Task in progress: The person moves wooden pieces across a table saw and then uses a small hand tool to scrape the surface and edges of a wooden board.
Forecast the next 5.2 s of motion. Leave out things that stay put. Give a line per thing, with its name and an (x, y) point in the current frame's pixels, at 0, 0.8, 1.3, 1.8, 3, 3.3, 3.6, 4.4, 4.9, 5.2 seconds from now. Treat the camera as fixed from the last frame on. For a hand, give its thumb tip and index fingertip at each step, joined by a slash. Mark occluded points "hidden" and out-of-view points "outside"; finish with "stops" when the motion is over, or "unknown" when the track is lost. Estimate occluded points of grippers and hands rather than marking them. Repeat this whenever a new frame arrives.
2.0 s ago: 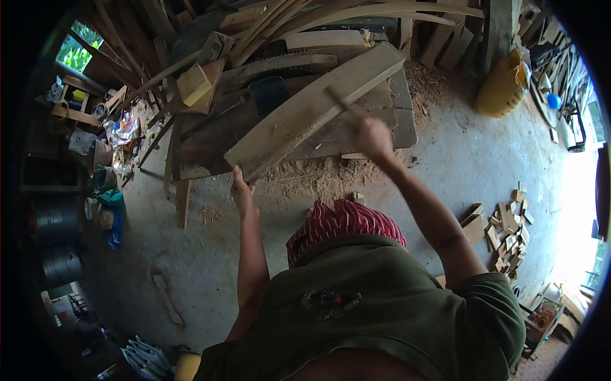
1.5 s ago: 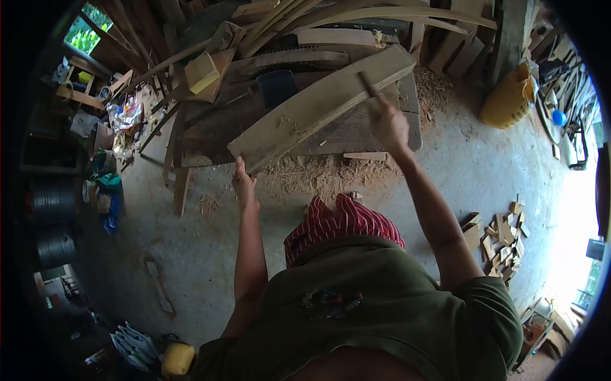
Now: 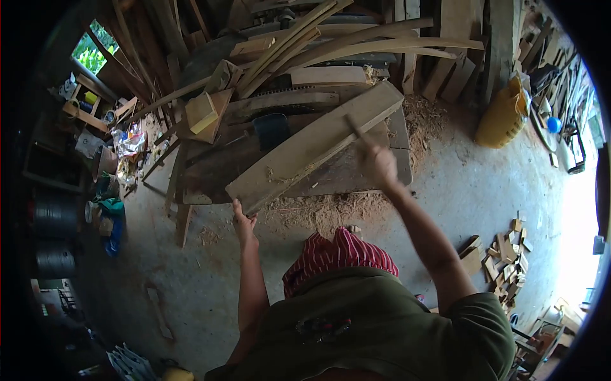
small scraping knife with pale handle: (358, 134) (399, 108) (401, 105) (392, 102) (356, 127) (325, 154) (340, 131) (324, 129) (272, 172) (276, 156)
right hand: (355, 147)/(357, 147) (399, 124)/(399, 129) (395, 119)/(397, 110) (390, 116)/(389, 104) (362, 143)/(358, 126) (338, 162)/(342, 159) (342, 144)/(343, 137) (319, 136)/(316, 124) (287, 170)/(284, 161) (278, 157)/(282, 152)

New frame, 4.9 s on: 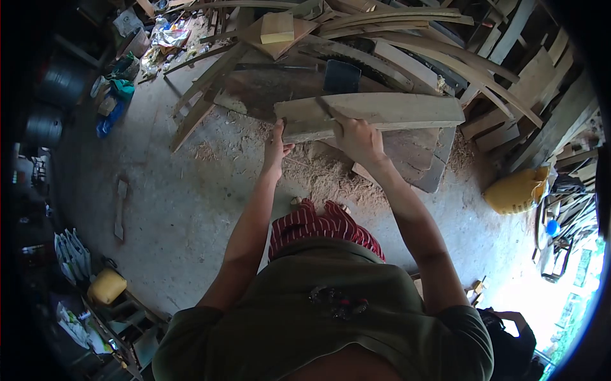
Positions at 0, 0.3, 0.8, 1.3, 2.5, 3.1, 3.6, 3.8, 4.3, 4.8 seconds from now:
small scraping knife with pale handle: (331, 113) (345, 101) (281, 134) (313, 125) (373, 131) (306, 140) (341, 135) (324, 138) (361, 130) (358, 123)
left hand: (280, 121)/(287, 129) (281, 121)/(289, 131) (275, 126)/(288, 135) (273, 132)/(286, 139) (282, 130)/(287, 138) (282, 132)/(285, 135) (283, 132)/(287, 138) (282, 132)/(286, 137) (282, 131)/(286, 139) (283, 138)/(279, 131)
right hand: (348, 119)/(347, 110) (349, 103)/(351, 101) (296, 135)/(300, 129) (320, 144)/(326, 126) (363, 151)/(373, 132) (315, 156)/(322, 133) (334, 154)/(341, 132) (328, 156)/(337, 133) (353, 143)/(363, 127) (350, 138)/(358, 119)

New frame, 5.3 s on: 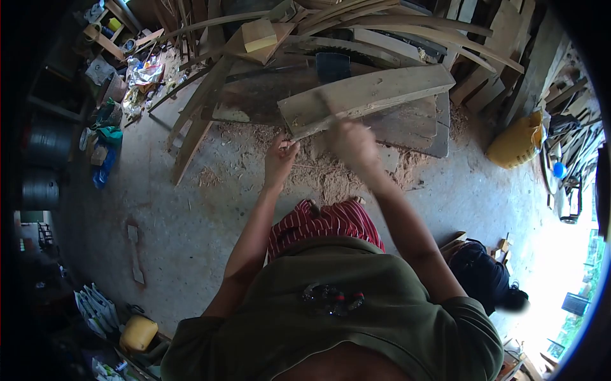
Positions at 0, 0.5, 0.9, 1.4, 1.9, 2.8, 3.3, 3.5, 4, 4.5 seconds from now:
small scraping knife with pale handle: (331, 110) (295, 127) (297, 133) (326, 120) (330, 118) (335, 106) (296, 122) (319, 116) (359, 114) (369, 108)
left hand: (301, 143)/(288, 129) (303, 150)/(287, 133) (305, 152)/(288, 133) (299, 146)/(274, 121) (307, 136)/(276, 101) stops
right hand: (337, 128)/(343, 127) (313, 131)/(319, 131) (303, 141)/(299, 119) (339, 133)/(339, 111) (338, 141)/(339, 121) (332, 128)/(334, 107) (313, 131)/(312, 120) (329, 130)/(326, 109) (369, 130)/(370, 117) (373, 124)/(375, 105)

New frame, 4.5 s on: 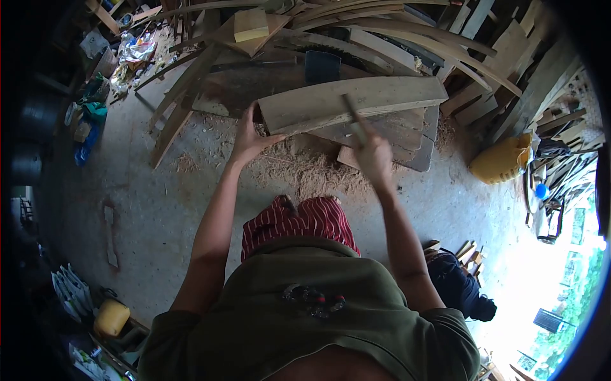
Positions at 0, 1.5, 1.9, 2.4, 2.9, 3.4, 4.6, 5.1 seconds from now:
small scraping knife with pale handle: (353, 115) (353, 102) (333, 105) (377, 96) (350, 98) (303, 107) (274, 111) (306, 103)
right hand: (355, 133)/(359, 113) (347, 119)/(352, 104) (336, 122)/(339, 108) (367, 107)/(368, 109) (348, 111)/(351, 95) (306, 117)/(308, 100) (281, 112)/(277, 100) (301, 118)/(302, 96)

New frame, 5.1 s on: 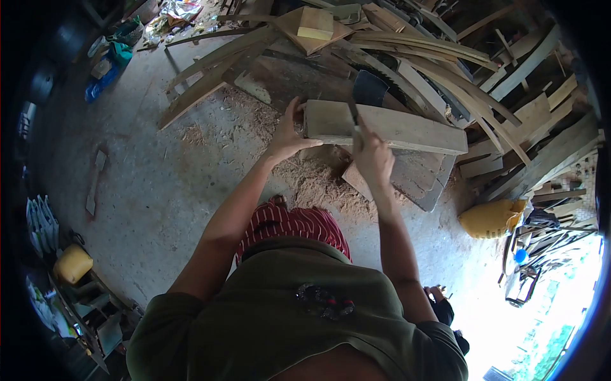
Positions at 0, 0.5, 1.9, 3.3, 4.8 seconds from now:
small scraping knife with pale handle: (356, 120) (317, 132) (346, 125) (397, 130) (437, 143)
left hand: (320, 143)/(296, 98) (320, 143)/(297, 100) (321, 143)/(303, 101) (320, 144)/(305, 102) (342, 102)/(334, 93)
right hand: (347, 132)/(354, 112) (330, 148)/(332, 126) (362, 145)/(363, 123) (402, 149)/(403, 131) (430, 152)/(433, 144)

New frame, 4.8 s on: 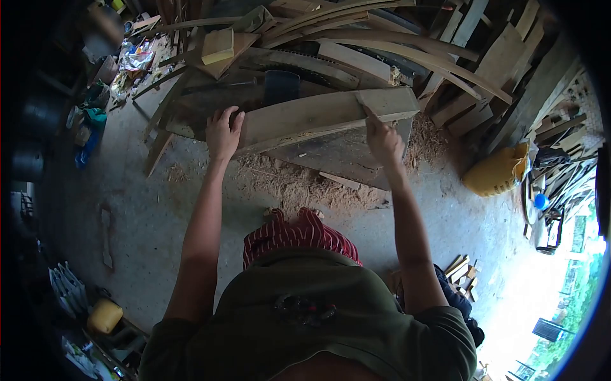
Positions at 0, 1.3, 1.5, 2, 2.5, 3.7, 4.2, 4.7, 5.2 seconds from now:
small scraping knife with pale handle: (368, 112) (387, 112) (398, 115) (417, 105) (368, 108) (421, 104) (423, 105) (417, 109) (407, 108)
right hand: (361, 127)/(363, 115) (390, 124)/(390, 110) (397, 129)/(396, 116) (414, 115)/(414, 101) (373, 116)/(370, 103) (422, 109)/(420, 101) (422, 111)/(420, 103) (417, 121)/(416, 112) (413, 117)/(414, 107)

